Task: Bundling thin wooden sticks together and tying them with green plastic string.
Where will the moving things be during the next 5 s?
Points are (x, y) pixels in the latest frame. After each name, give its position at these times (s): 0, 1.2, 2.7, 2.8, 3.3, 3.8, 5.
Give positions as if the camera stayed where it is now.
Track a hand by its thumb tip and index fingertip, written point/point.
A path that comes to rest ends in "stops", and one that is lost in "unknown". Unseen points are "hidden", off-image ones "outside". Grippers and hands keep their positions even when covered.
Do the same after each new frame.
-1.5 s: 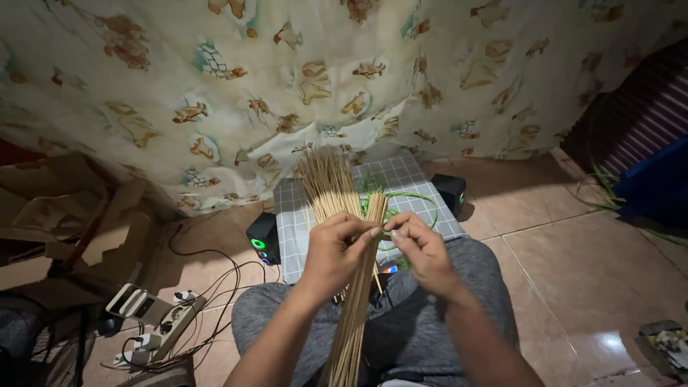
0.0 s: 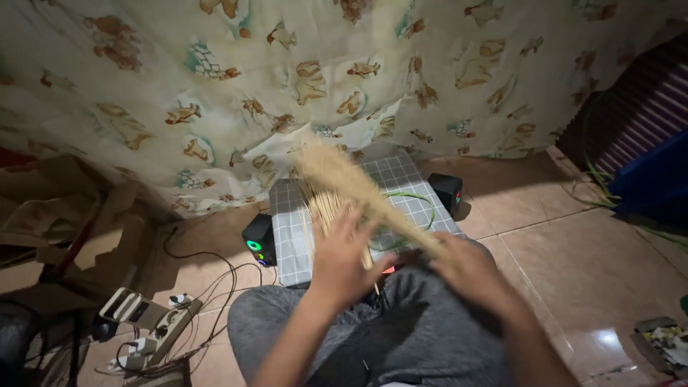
small stick bundle tied with green string: (371, 201) (405, 195) (397, 198) stops
large bunch of loose wooden sticks: (328, 212) (328, 212) (328, 212) (328, 212) (320, 220) (324, 228) (327, 227)
left hand: (388, 253)/(380, 219) (286, 217)/(311, 200) (327, 252)/(321, 246) (329, 250)/(319, 245) (322, 248)/(309, 247) (326, 250)/(306, 246) (320, 248)/(308, 244)
right hand: (435, 266)/(435, 238) (410, 225)/(416, 216) (408, 229)/(416, 221) (409, 229)/(416, 221) (410, 230)/(414, 222) (409, 225)/(422, 211) (414, 221)/(426, 208)

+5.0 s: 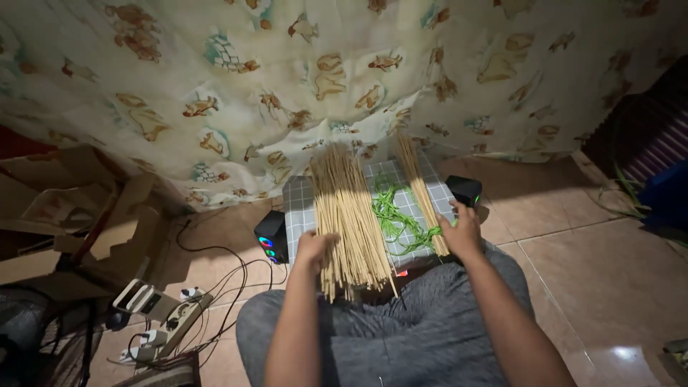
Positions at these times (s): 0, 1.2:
right hand: (437, 217)/(450, 203) (349, 287)/(349, 253)

